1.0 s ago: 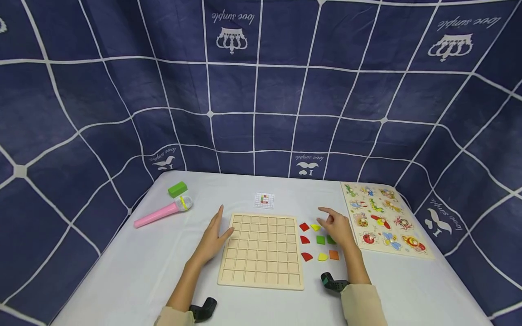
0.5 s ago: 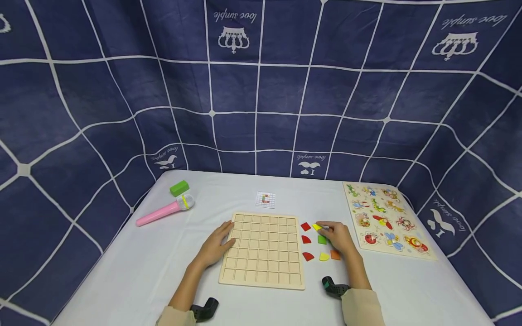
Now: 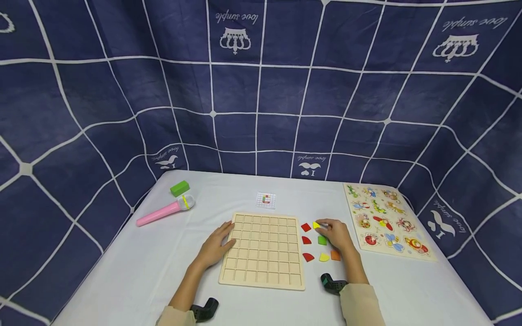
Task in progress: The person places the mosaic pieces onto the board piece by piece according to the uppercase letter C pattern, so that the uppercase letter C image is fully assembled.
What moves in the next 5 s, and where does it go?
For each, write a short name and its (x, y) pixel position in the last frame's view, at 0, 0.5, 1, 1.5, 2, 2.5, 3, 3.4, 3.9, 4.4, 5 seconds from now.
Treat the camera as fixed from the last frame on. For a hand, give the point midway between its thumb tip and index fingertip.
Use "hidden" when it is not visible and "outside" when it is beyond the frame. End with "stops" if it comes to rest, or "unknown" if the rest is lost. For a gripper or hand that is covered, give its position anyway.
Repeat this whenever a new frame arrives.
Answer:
yellow quarter-circle tile: (316, 225) (312, 219) (283, 220) (273, 227) stops
red square tile: (306, 227) (306, 227) (306, 227) (306, 227) (306, 227) (306, 227) (306, 227) (306, 227) (306, 226) (306, 223) (279, 214)
right hand: (315, 228) (310, 223) (281, 223) (270, 230) (271, 230) (270, 230) (291, 221) (305, 225) (307, 231) (307, 226) (278, 216)

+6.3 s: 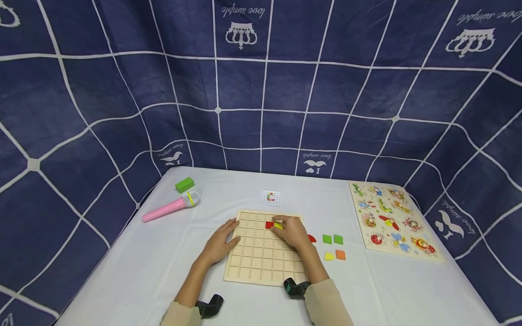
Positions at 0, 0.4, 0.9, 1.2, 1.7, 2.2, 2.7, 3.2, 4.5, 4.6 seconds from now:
right hand: (269, 226) (288, 224) (321, 242) (328, 255) stops

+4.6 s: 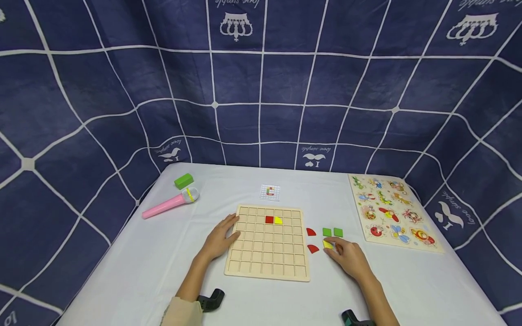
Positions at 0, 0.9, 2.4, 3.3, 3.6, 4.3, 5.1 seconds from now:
yellow quarter-circle tile: (327, 244) (327, 243) (264, 213) (260, 219) stops
right hand: (324, 249) (330, 247) (263, 214) (258, 220) (258, 221) (285, 219) (338, 232)

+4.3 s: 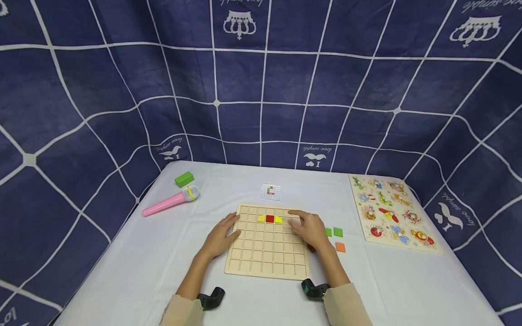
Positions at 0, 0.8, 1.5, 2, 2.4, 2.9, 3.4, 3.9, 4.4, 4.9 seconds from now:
green square tile: (338, 231) (338, 231) (334, 224) (303, 221) (278, 218) (262, 223) stops
right hand: (286, 218) (339, 232) (336, 228) (303, 225) (277, 222) (260, 226) (258, 228) (259, 228) (288, 224) (326, 230)

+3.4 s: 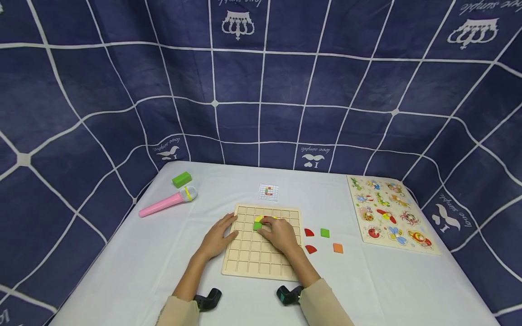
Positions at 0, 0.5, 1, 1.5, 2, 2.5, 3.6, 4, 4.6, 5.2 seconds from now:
green square tile: (325, 233) (325, 233) (325, 233) (325, 233) (325, 233) (317, 224) (256, 232) stops
right hand: (256, 229) (257, 229) (286, 224) (324, 231) (327, 237) (318, 228) (255, 236) (255, 239) (255, 239) (287, 230)

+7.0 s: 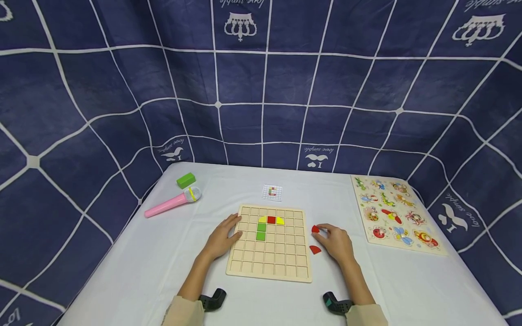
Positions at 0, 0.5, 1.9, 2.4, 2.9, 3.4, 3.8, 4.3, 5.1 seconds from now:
red quarter-circle tile: (315, 229) (314, 228) (260, 243) stops
orange square tile: (342, 249) (342, 249) (342, 249) (342, 249) (342, 249) (342, 249) (342, 249) (342, 247) (281, 242)
right hand: (314, 234) (316, 233) (259, 249) (258, 250) (275, 246) (318, 243) (341, 250) (343, 252) (280, 246)

